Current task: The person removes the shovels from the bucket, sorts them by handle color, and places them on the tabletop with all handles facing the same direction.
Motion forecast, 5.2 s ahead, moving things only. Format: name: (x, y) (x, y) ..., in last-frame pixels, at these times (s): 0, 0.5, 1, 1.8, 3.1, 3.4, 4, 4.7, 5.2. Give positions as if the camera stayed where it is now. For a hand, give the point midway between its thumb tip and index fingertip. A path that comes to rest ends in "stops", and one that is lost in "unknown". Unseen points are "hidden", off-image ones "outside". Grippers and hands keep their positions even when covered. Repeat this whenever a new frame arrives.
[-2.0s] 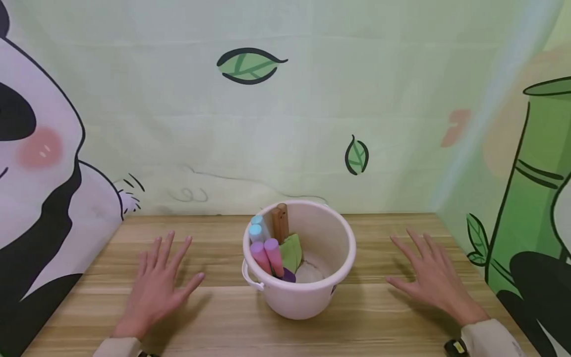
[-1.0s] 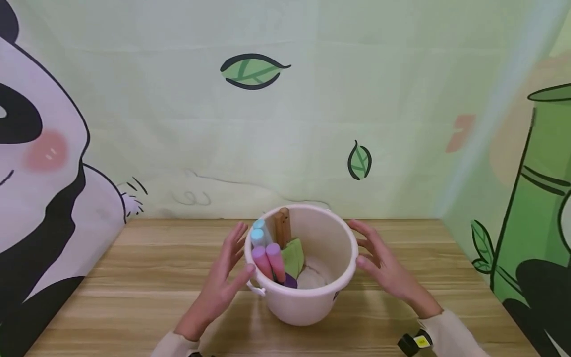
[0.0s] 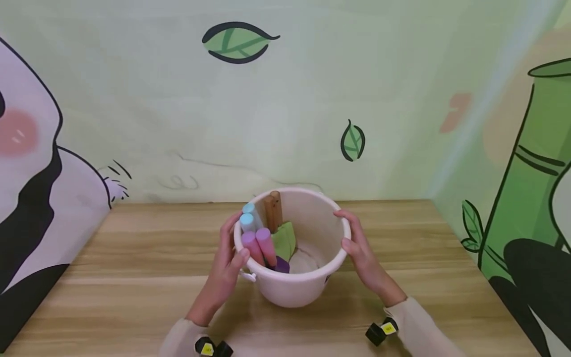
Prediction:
white plastic bucket: (292, 249) (291, 248) (291, 249) (264, 247) (178, 256) (170, 257) (168, 258) (169, 261) (164, 267)
purple shovel with pink handle: (269, 253) (269, 253) (269, 253) (243, 251) (158, 263) (150, 266) stops
purple shovel with pink handle: (257, 255) (257, 254) (256, 254) (229, 252) (142, 268) (133, 271) stops
left hand: (246, 227) (246, 226) (245, 226) (218, 225) (129, 239) (120, 242) stops
right hand: (331, 221) (332, 221) (330, 220) (303, 215) (224, 214) (217, 215) (215, 215) (214, 213) (202, 196)

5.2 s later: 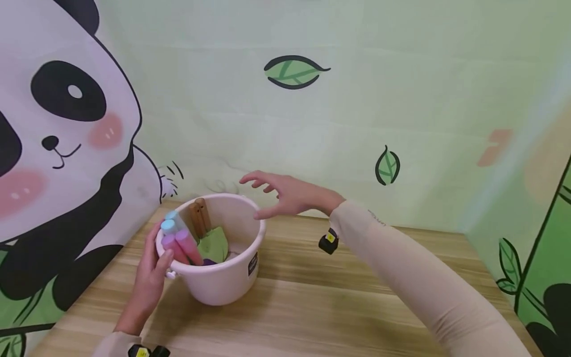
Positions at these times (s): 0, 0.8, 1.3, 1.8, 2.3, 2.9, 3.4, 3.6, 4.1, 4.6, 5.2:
purple shovel with pink handle: (194, 253) (194, 253) (194, 253) (194, 253) (193, 252) (197, 250) (204, 236) (206, 230) (212, 204) (222, 178) (259, 161)
right hand: (248, 198) (207, 205) (188, 224) (184, 236) (186, 236) (192, 230) (199, 211) (202, 203) (209, 173) (221, 140) (254, 125)

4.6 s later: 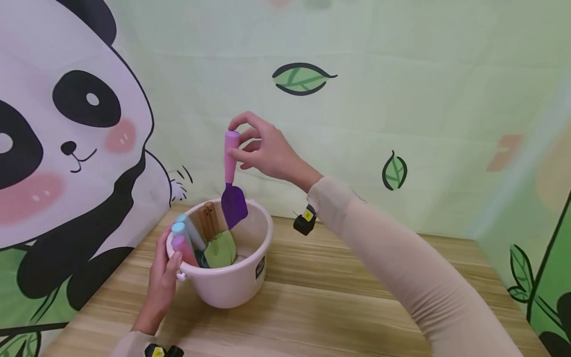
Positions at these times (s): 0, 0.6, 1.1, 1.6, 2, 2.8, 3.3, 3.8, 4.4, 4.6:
purple shovel with pink handle: (231, 181) (267, 165) (305, 176) (339, 190) (367, 204) (428, 238) (455, 264) (456, 277) (452, 286) (452, 288)
right hand: (231, 145) (263, 130) (301, 143) (332, 156) (359, 170) (416, 199) (439, 218) (435, 229) (426, 240) (425, 243)

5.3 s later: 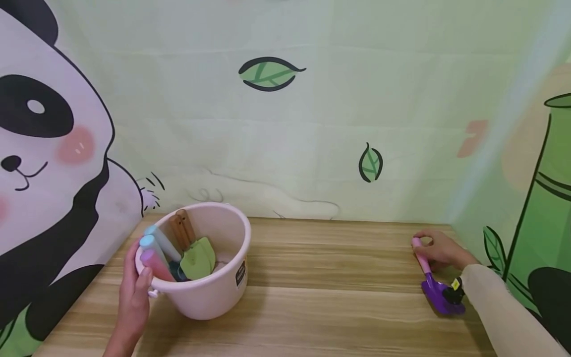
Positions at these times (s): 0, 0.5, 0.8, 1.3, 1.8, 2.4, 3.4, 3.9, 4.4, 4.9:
right hand: (402, 239) (402, 238) (402, 238) (402, 230) (397, 213) (375, 195) (320, 178) (293, 176) (256, 177) (220, 191)

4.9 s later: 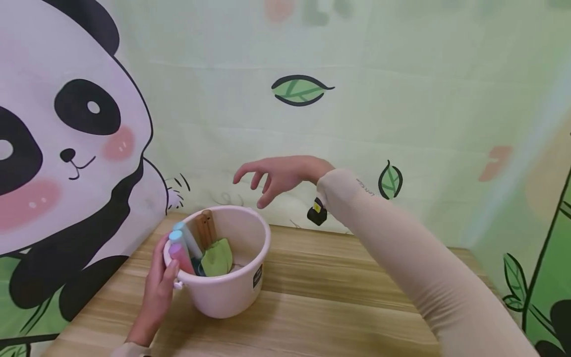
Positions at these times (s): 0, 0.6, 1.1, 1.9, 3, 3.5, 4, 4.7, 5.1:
purple shovel with pink handle: (186, 265) (186, 265) (186, 265) (186, 265) (188, 266) (189, 265) (193, 260) (201, 246) (205, 234)
right hand: (247, 194) (218, 212) (200, 232) (186, 251) (186, 253) (187, 251) (192, 236) (199, 216) (207, 203)

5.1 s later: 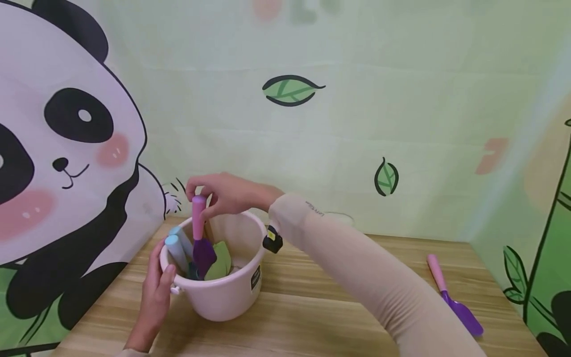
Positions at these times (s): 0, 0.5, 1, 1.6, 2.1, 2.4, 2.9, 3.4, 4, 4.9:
purple shovel with pink handle: (200, 238) (204, 214) (211, 202) (222, 201) (227, 197) (232, 191) (252, 170) (287, 170) (335, 179) (386, 206)
right hand: (200, 207) (202, 183) (210, 169) (220, 169) (226, 164) (231, 157) (253, 136) (286, 137) (333, 148) (377, 173)

